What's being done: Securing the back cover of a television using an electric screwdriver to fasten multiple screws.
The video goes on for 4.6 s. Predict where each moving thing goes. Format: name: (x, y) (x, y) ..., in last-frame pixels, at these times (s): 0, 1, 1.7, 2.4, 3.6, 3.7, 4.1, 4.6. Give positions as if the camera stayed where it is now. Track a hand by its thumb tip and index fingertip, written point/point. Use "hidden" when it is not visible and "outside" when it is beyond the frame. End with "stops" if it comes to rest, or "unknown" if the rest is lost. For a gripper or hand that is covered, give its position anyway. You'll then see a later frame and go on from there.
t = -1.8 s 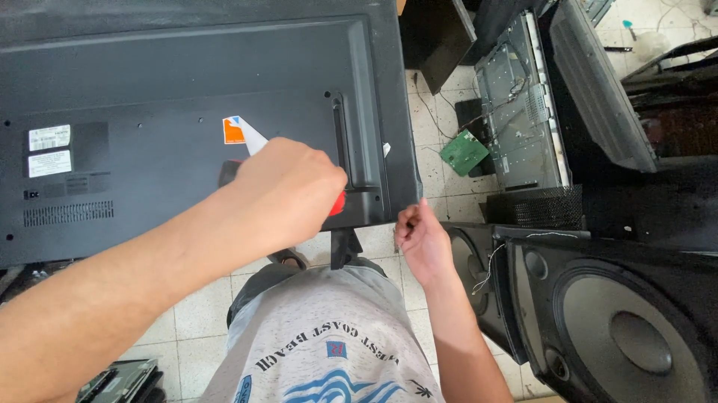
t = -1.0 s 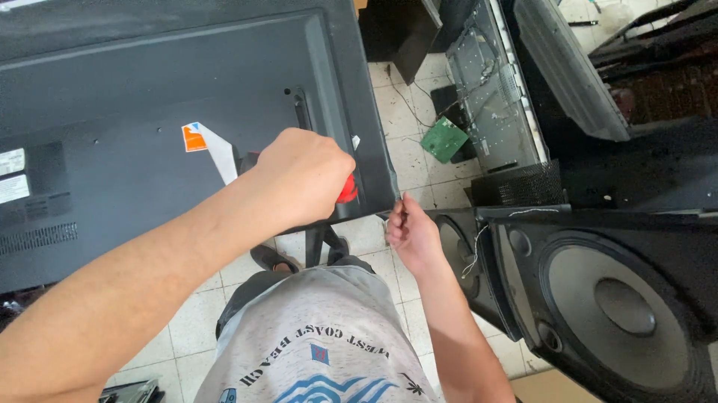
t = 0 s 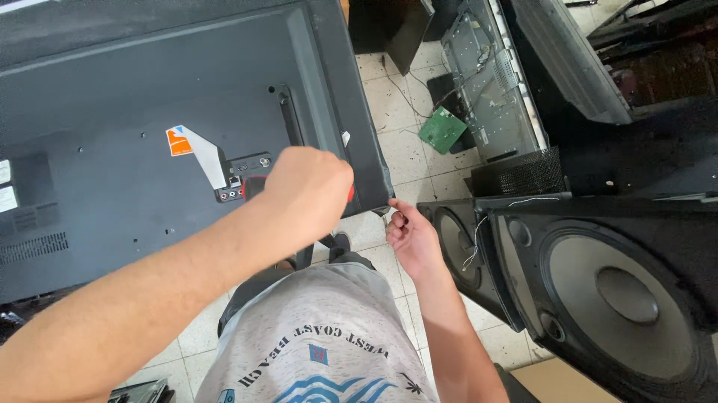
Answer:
left hand: (317, 195)/(321, 203) (331, 189)/(327, 201) (333, 193)/(333, 195) (333, 194)/(331, 195) (335, 194)/(330, 197) (336, 194)/(331, 196) (333, 197)/(332, 197) (325, 199)/(334, 191)
right hand: (400, 202)/(391, 202) (391, 197)/(379, 192) (389, 198)/(378, 193) (390, 200)/(380, 196) stops

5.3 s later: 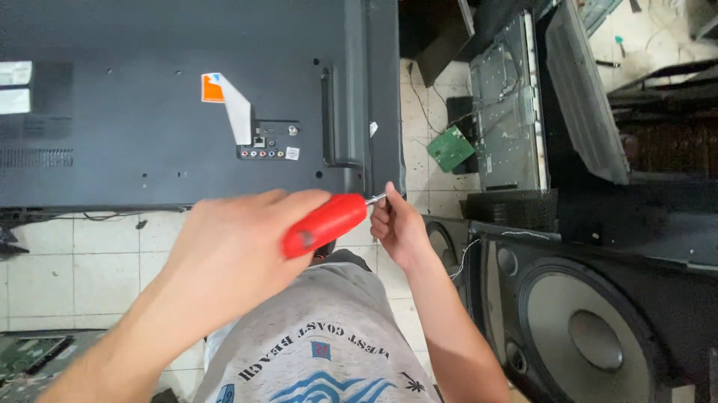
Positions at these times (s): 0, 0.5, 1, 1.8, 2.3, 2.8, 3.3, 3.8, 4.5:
red electric screwdriver: (323, 225) (234, 332) (319, 279) (329, 256) (330, 263) (330, 266) (329, 268) (326, 270) (316, 266)
left hand: (304, 238)/(315, 221) (241, 354)/(226, 314) (333, 309)/(302, 270) (347, 287)/(309, 248) (355, 295)/(314, 251) (352, 299)/(314, 253) (353, 301)/(314, 256) (344, 303)/(310, 255) (339, 298)/(303, 253)
right hand: (387, 185)/(384, 207) (335, 249)/(336, 267) (311, 237)/(309, 242) (317, 209)/(318, 208) (328, 209)/(326, 210) (323, 211)/(327, 223) (319, 215)/(339, 232) (323, 200)/(317, 208) (346, 213)/(342, 219)

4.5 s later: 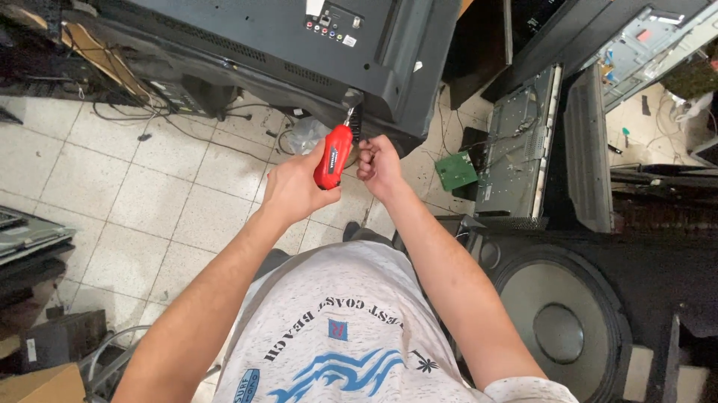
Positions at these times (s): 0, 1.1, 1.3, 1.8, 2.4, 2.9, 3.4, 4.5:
red electric screwdriver: (333, 157) (335, 158) (335, 158) (339, 156) (340, 155) (340, 155) (337, 159) (196, 153)
black plastic TV stand leg: (355, 118) (355, 118) (355, 118) (355, 118) (359, 123) (357, 112) (357, 113) (241, 75)
left hand: (344, 192)/(324, 144) (346, 194)/(325, 144) (346, 193)/(325, 143) (349, 190)/(326, 141) (350, 189)/(326, 139) (347, 190)/(326, 141) (346, 193)/(326, 144) (179, 168)/(218, 161)
right hand: (369, 138)/(363, 144) (353, 106)/(355, 109) (353, 107)/(355, 107) (355, 106)/(358, 108) (362, 110)/(364, 119) (358, 124)/(361, 120) (330, 126)/(344, 132) (273, 124)/(281, 142)

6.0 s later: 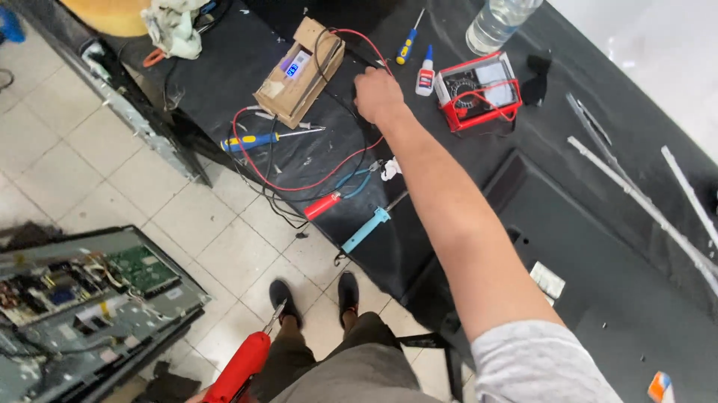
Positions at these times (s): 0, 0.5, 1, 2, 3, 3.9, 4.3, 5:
red electric screwdriver: hidden (212, 343) (304, 378) (397, 384) (402, 387) (401, 392) (400, 392) outside
right hand: (358, 97)/(362, 88) (401, 106)/(390, 58) (344, 375)/outside (434, 343)/(422, 331) (428, 345)/(422, 334) (444, 332)/(433, 319) (444, 333)/(434, 322) (462, 346)/(458, 342)

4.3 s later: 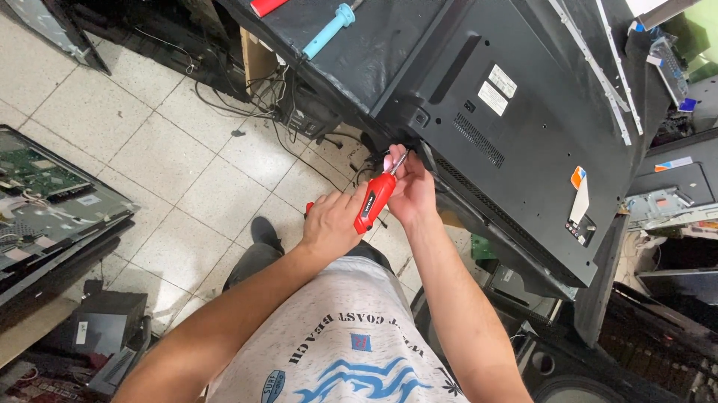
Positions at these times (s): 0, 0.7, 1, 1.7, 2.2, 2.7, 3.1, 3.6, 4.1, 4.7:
red electric screwdriver: (374, 201) (373, 218) (380, 198) (388, 194) (389, 194) (388, 196) (389, 197) (389, 197) (390, 197) (382, 203)
left hand: (361, 218)/(366, 183) (364, 233)/(365, 201) (372, 217)/(370, 184) (374, 218)/(375, 180) (376, 216)/(375, 181) (371, 220)/(376, 181) (367, 211)/(378, 181) stops
right hand: (410, 154)/(400, 146) (425, 168)/(421, 166) (421, 178)/(420, 178) (418, 151)/(412, 143) (420, 154)/(416, 149) (424, 153)/(418, 149) (422, 154)/(418, 151) (421, 153)/(415, 145) (398, 161)/(400, 163) (380, 163)/(384, 165)

